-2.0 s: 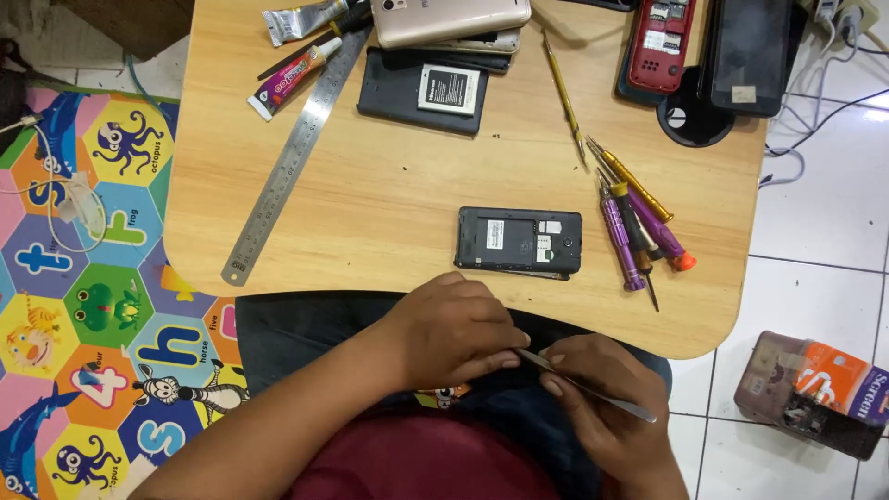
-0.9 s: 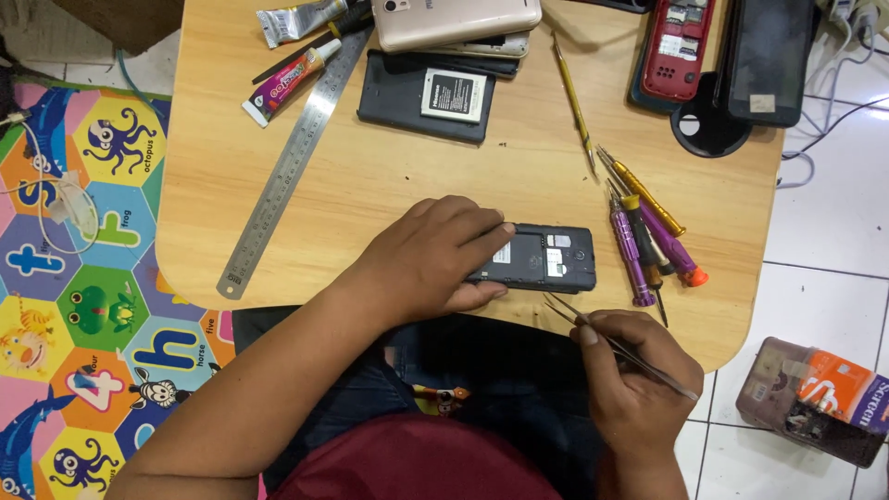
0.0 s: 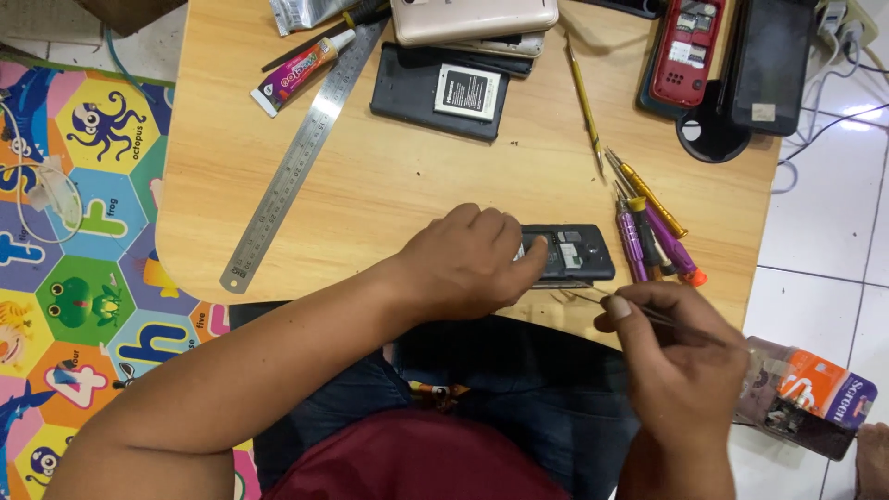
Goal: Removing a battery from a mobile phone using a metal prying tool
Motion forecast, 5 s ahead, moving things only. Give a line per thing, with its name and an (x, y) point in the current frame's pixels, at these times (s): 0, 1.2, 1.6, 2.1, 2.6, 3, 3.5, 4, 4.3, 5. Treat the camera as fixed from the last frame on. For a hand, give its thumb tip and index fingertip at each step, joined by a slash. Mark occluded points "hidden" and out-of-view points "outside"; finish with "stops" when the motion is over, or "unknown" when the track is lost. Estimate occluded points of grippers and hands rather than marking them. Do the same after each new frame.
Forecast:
metal tweezers: (653, 317) (621, 341) (639, 269) (635, 251) (637, 325) (626, 353) (644, 289) (633, 253) (631, 244) (709, 380)
left hand: (511, 246)/(538, 238) (535, 244)/(525, 239) (538, 243)/(526, 240) (536, 245)/(533, 240) (544, 236)/(519, 253) (545, 239)/(519, 254) (537, 243)/(528, 242) (537, 244)/(522, 245) (533, 249)/(536, 245) (523, 273)/(538, 240)
right hand: (619, 299)/(616, 298) (587, 308)/(587, 308) (596, 280)/(585, 278) (593, 275)/(579, 280) (594, 301)/(594, 301) (581, 305)/(588, 317) (576, 290)/(576, 285) (587, 279)/(573, 280) (576, 273)/(584, 282) (641, 340)/(644, 338)

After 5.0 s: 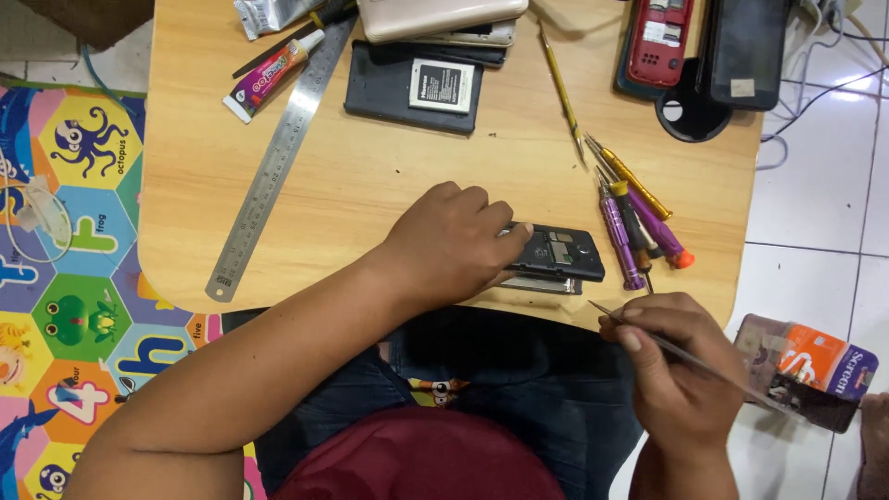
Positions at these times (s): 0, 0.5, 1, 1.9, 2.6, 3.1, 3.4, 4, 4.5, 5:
black phone body without back cover: (539, 249) (539, 249) (538, 250) (525, 249) (498, 247) stops
metal tweezers: (694, 361) (668, 375) (654, 375) (650, 373) (618, 370) (605, 345) (602, 342) (629, 340) (610, 354) (612, 353)
left hand: (509, 264)/(522, 230) (510, 267)/(519, 229) (528, 280)/(524, 229) (503, 288)/(531, 217) (497, 299)/(545, 224) (499, 300)/(539, 232) stops
right hand: (626, 325)/(629, 323) (607, 326)/(616, 325) (606, 329)/(612, 329) (609, 332)/(614, 325) (573, 341)/(570, 334) (557, 328)/(551, 322) (557, 326)/(551, 322) (583, 324)/(574, 318) (566, 338)/(570, 339) (569, 336)/(575, 333)

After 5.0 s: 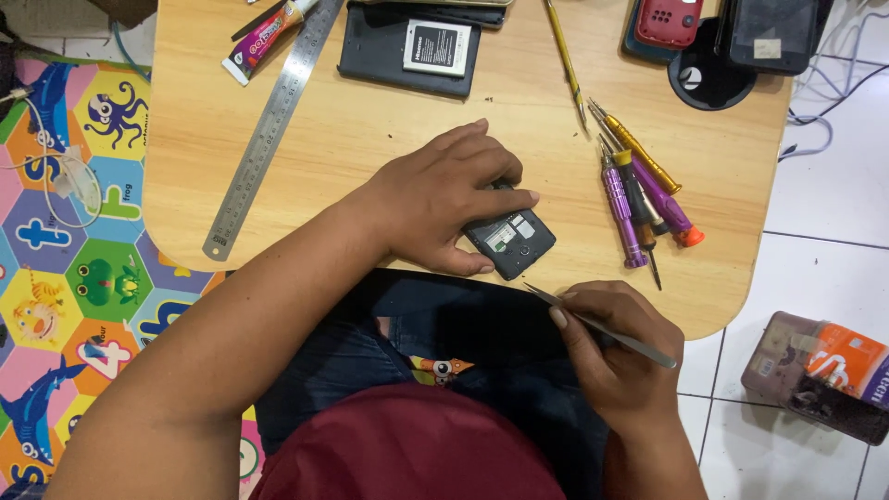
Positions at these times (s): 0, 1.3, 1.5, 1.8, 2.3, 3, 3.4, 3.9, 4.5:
metal tweezers: (600, 326) (573, 272) (548, 247) (579, 295) (568, 347) (619, 329) (609, 312) (542, 263) (542, 263)
silver-backed phone screen panel: hidden hidden hidden hidden hidden hidden hidden (513, 190) (526, 170)
left hand: (489, 266)/(534, 200) (488, 270)/(529, 208) (488, 267)/(526, 209) (487, 269)/(526, 208) (488, 271)/(530, 206) (493, 270)/(532, 198) (503, 271)/(529, 192) (494, 261)/(523, 176) (501, 270)/(523, 181)
right hand: (556, 308)/(563, 305) (542, 280)/(551, 290) (522, 268)/(529, 281) (541, 289)/(546, 301) (536, 313)/(545, 318) (577, 302)/(590, 306) (600, 286)/(591, 278) (554, 245)/(559, 236) (528, 269)/(541, 259)

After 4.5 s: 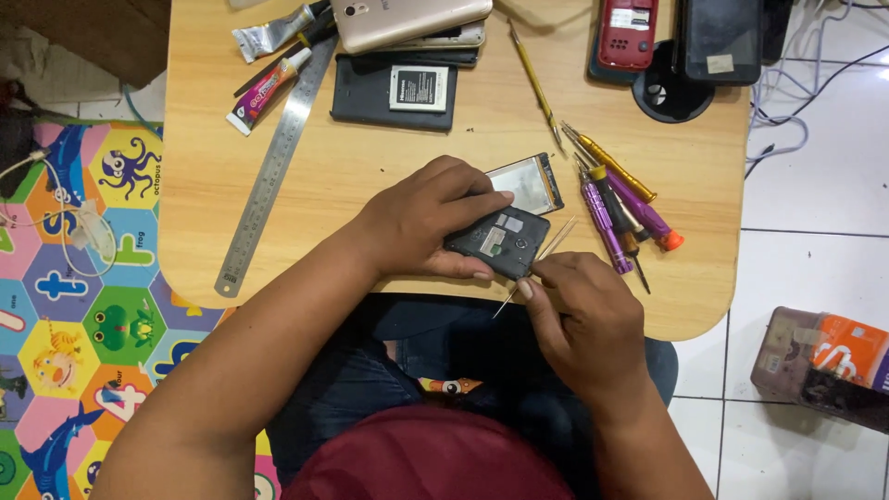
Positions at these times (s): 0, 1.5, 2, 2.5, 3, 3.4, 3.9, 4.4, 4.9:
black phone body without back cover: (486, 232) (490, 225) (475, 182) (477, 186) (464, 190) (463, 197) (461, 203) (465, 209) (483, 205)
left hand: (494, 283)/(508, 199) (490, 274)/(502, 198) (442, 204)/(482, 162) (439, 197)/(480, 175) (440, 204)/(470, 179) (447, 209)/(469, 186) (455, 214)/(470, 191) (463, 238)/(490, 185) (493, 246)/(498, 186)
right hand: (518, 280)/(529, 269) (548, 261)/(555, 233) (521, 202)/(544, 163) (510, 192)/(523, 168) (529, 193)/(485, 197) (490, 201)/(514, 207) (497, 203)/(502, 220) (521, 200)/(520, 226) (520, 219)/(525, 240)

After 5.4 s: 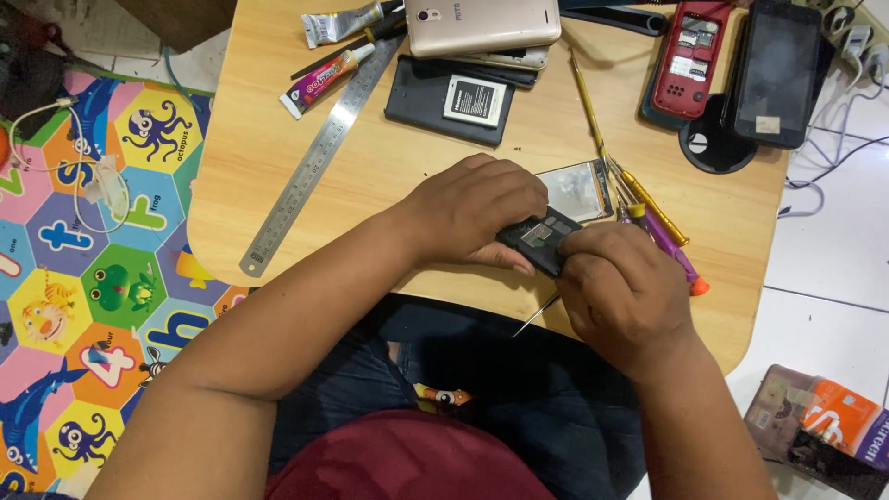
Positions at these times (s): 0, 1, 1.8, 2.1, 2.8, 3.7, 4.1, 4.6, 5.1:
black phone body without back cover: (528, 231) (529, 226) (524, 235) (528, 232) (527, 236) (527, 238) (525, 238) (532, 243) (530, 248)
metal tweezers: (554, 297) (571, 310) (698, 329) (619, 283) (582, 282) (576, 282) (574, 284) (633, 273) (622, 276)
left hand: (530, 282)/(539, 211) (538, 277)/(563, 189) (526, 286)/(554, 204) (536, 287)/(555, 202) (536, 289)/(555, 206) (535, 291)/(548, 209) (535, 290)/(547, 211) (530, 301)/(562, 214) (523, 306)/(558, 223)
right hand: (561, 254)/(563, 269) (554, 323)/(551, 321) (683, 329)/(717, 324) (575, 288)/(577, 277) (569, 280)/(568, 281) (566, 282)/(566, 281) (566, 281)/(564, 288) (591, 277)/(598, 259) (578, 279)/(589, 267)

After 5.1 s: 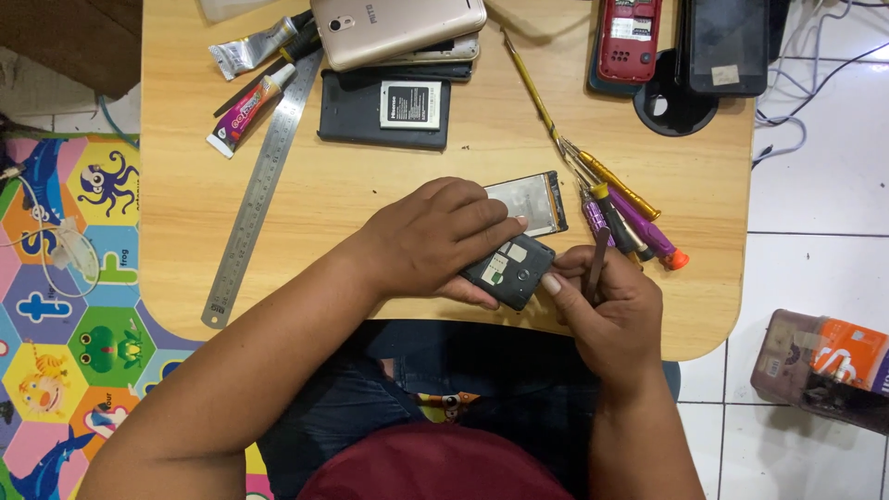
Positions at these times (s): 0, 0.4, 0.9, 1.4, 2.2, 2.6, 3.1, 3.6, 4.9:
black phone body without back cover: (492, 257) (492, 260) (486, 260) (473, 254) stops
metal tweezers: (596, 265) (597, 258) (636, 261) (647, 302) (648, 308) (675, 301) (625, 288) (618, 285) (600, 317)
left hand: (495, 317)/(518, 224) (494, 320)/(518, 226) (493, 322)/(522, 235) (466, 287)/(508, 251) (544, 298)/(540, 298) (528, 296)/(540, 211) (513, 322)/(516, 214) stops
right hand: (551, 275)/(562, 260) (544, 274)/(558, 261) (625, 268)/(603, 253) (609, 301)/(627, 288) (597, 311)/(614, 291) (628, 293)/(640, 288) (587, 283)/(594, 286) (582, 280)/(585, 287) (563, 311)/(557, 309)

